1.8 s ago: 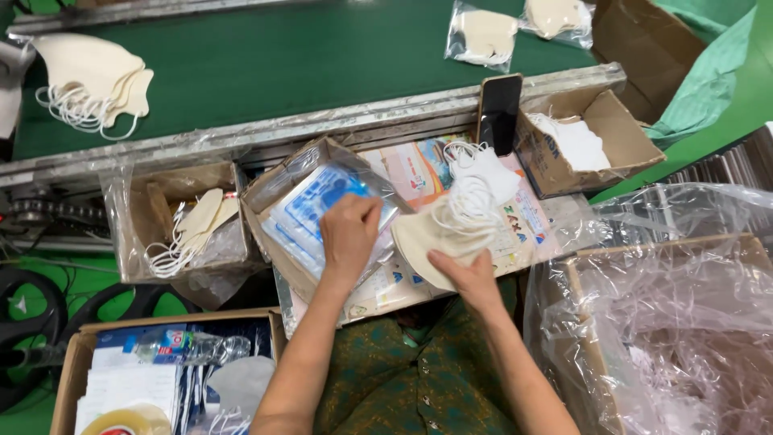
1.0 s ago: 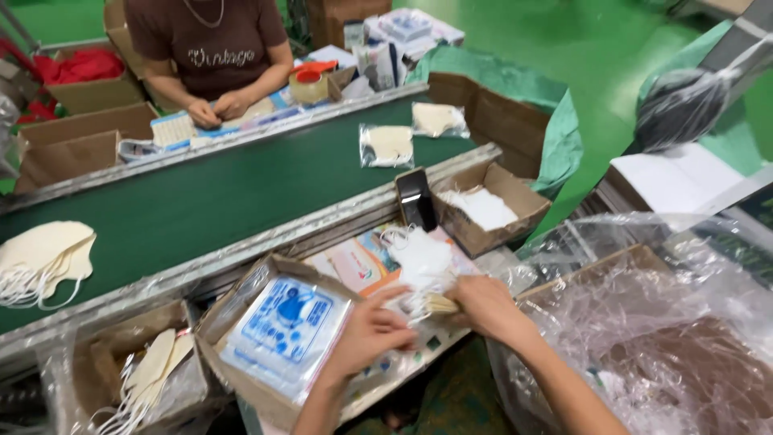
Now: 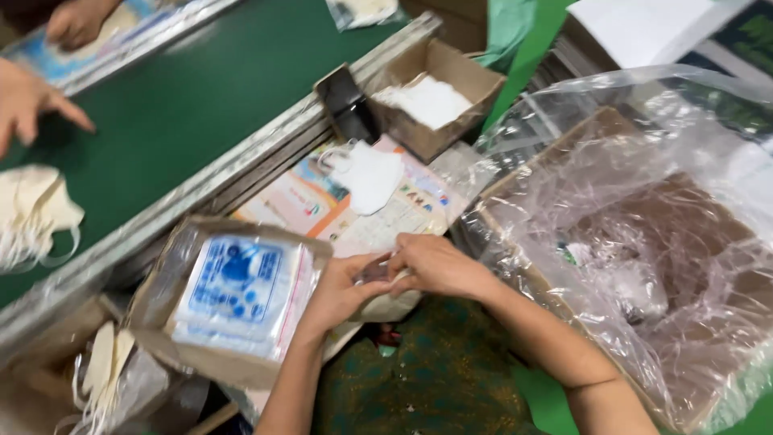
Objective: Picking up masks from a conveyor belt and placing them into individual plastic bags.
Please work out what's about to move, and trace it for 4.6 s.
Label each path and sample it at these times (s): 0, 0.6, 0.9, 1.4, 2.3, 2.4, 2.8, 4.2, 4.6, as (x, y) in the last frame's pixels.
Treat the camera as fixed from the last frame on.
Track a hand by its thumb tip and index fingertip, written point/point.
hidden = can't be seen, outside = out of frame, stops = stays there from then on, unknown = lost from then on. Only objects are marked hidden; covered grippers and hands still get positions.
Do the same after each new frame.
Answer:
stack of cream masks: (384, 300) (381, 296) (394, 300) (405, 287) (385, 313) (376, 303) (308, 196) (307, 22) (307, 22)
clear printed plastic bag: (384, 296) (378, 284) (391, 286) (401, 277) (389, 308) (380, 299) (304, 191) (314, 23) (314, 23)
left hand: (388, 286)/(391, 258) (375, 273)/(365, 225) (390, 286)/(385, 235) (396, 274)/(385, 226) (327, 278)/(335, 282) (313, 263)/(322, 271) (186, 241)/(161, 223) outside outside
right hand: (393, 297)/(392, 279) (387, 235)/(381, 224) (398, 222)/(401, 215) (637, 215)/(644, 196) (445, 249)/(435, 256) (438, 239)/(440, 246) (347, 163)/(359, 161) (355, 219)/(357, 232) (347, 220)/(349, 235)

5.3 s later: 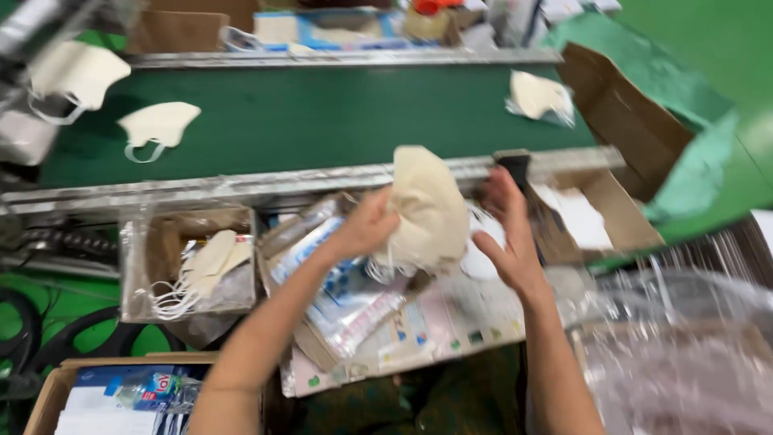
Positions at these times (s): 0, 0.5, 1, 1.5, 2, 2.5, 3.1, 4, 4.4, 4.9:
stack of cream masks: (425, 213) (551, 283) (486, 312) (474, 327) (464, 349) (485, 322) (461, 314) (485, 361) (493, 370) (517, 393)
clear printed plastic bag: hidden hidden hidden hidden (346, 279) (342, 279) (451, 321) (480, 361) (489, 357) (514, 376)
left hand: (396, 217)/(418, 191) (445, 320)/(437, 286) (460, 329)/(463, 309) (474, 342)/(460, 295) (458, 352)/(471, 333) (371, 267)/(368, 270) (432, 309)/(430, 261) (497, 356)/(507, 334) (493, 351)/(506, 321) (514, 371)/(525, 319)
right hand: (477, 227)/(505, 171) (545, 306)/(560, 282) (509, 316)/(577, 273) (466, 331)/(470, 302) (448, 351)/(447, 314) (468, 338)/(476, 313) (465, 312)/(469, 301) (493, 356)/(501, 342) (513, 354)/(511, 338) (544, 326)/(549, 322)

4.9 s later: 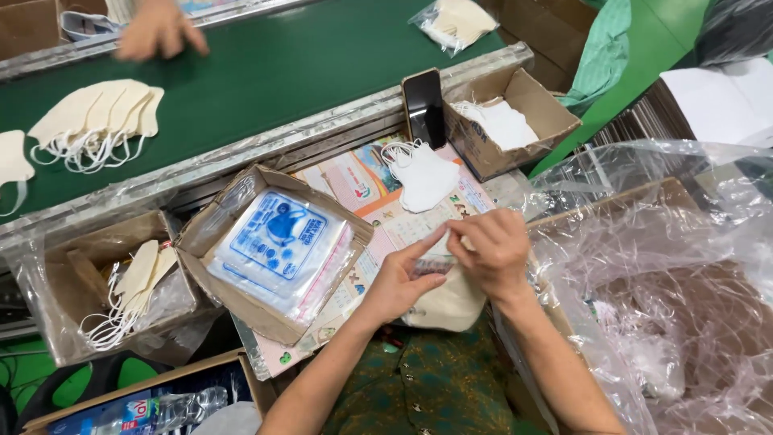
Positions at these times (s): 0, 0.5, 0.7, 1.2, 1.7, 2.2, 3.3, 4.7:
stack of cream masks: (447, 297) (449, 286) (455, 287) (447, 305) (429, 283) (440, 40) stops
clear printed plastic bag: (443, 284) (444, 275) (452, 278) (445, 299) (428, 278) (446, 43) stops
left hand: (443, 280)/(442, 230) (439, 266)/(429, 216) (450, 266)/(442, 218) (404, 262)/(422, 243) (376, 231)/(373, 233) (244, 215)/(222, 198) (224, 165)/(186, 147) (209, 155)/(161, 110)
right hand: (454, 230)/(453, 224) (631, 310)/(630, 288) (584, 282)/(595, 253) (493, 263)/(473, 245) (460, 235)/(472, 240) (380, 143)/(374, 133) (388, 221)/(388, 241) (376, 236)/(384, 248)

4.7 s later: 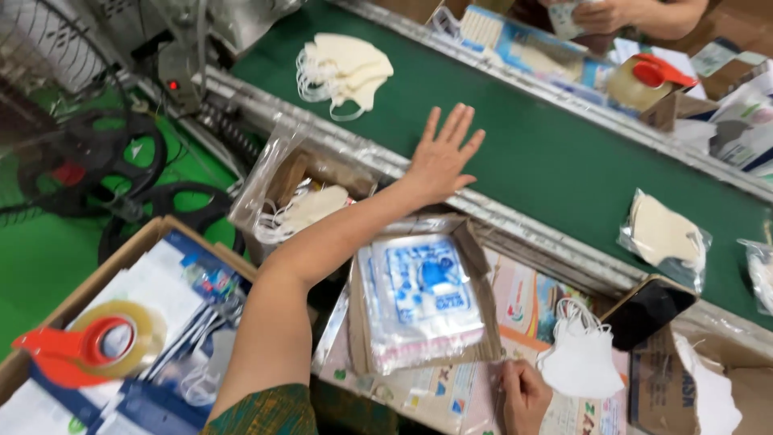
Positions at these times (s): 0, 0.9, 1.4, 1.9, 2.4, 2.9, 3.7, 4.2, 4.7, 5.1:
stack of cream masks: (347, 70) (511, 250) outside (528, 393) (504, 425) (499, 433) (507, 384) (535, 433) (527, 428) outside
clear printed plastic bag: hidden hidden hidden hidden hidden (447, 309) (474, 329) outside outside outside
left hand: (472, 182)/(482, 130) (495, 259)/(515, 244) (508, 389)/(518, 352) outside/(534, 414) outside/(536, 426) outside (488, 352)/(488, 349) (522, 429)/(545, 400) outside outside
right hand: (510, 364)/(506, 380) (581, 349)/(623, 316) outside outside outside/(521, 429) outside/(503, 411) (500, 418)/(511, 401) outside outside outside

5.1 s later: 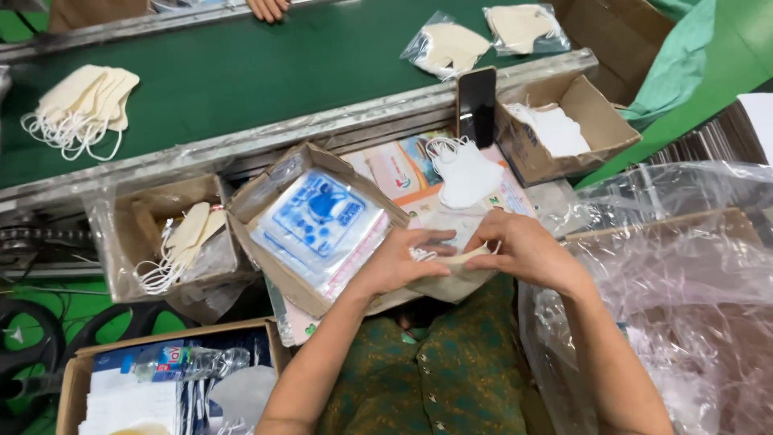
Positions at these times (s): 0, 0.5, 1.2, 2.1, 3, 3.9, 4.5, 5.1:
stack of cream masks: (453, 273) (472, 296) (477, 292) (476, 297) (494, 331) (469, 74) (534, 28) (534, 28)
clear printed plastic bag: (451, 273) (474, 280) (480, 277) (483, 279) (494, 323) (466, 70) (536, 29) (536, 29)
left hand: (448, 271)/(455, 232) (474, 274)/(473, 212) (482, 269)/(472, 213) (487, 270)/(484, 218) (461, 261)/(485, 250) (310, 155)/(285, 123) (236, 135)/(247, 118) (243, 112)/(226, 91)
right hand: (466, 268)/(465, 249) (497, 234)/(495, 218) (702, 344)/(708, 322) (771, 322)/outside (568, 292)/(550, 270) (497, 96)/(508, 77) (439, 223)/(437, 218) (439, 230)/(439, 230)

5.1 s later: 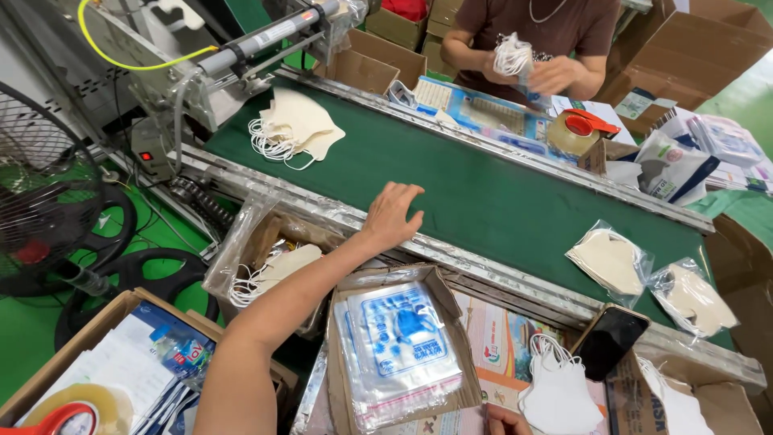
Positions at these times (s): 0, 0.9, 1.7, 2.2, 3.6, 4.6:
stack of cream masks: (297, 127) (474, 236) outside outside outside outside
clear printed plastic bag: hidden hidden hidden (424, 357) (417, 359) outside
left hand: (420, 212)/(420, 191) (449, 232)/(461, 222) outside outside (442, 344)/(442, 344) outside
right hand: (494, 409)/(495, 409) (550, 411)/(573, 394) outside outside outside outside

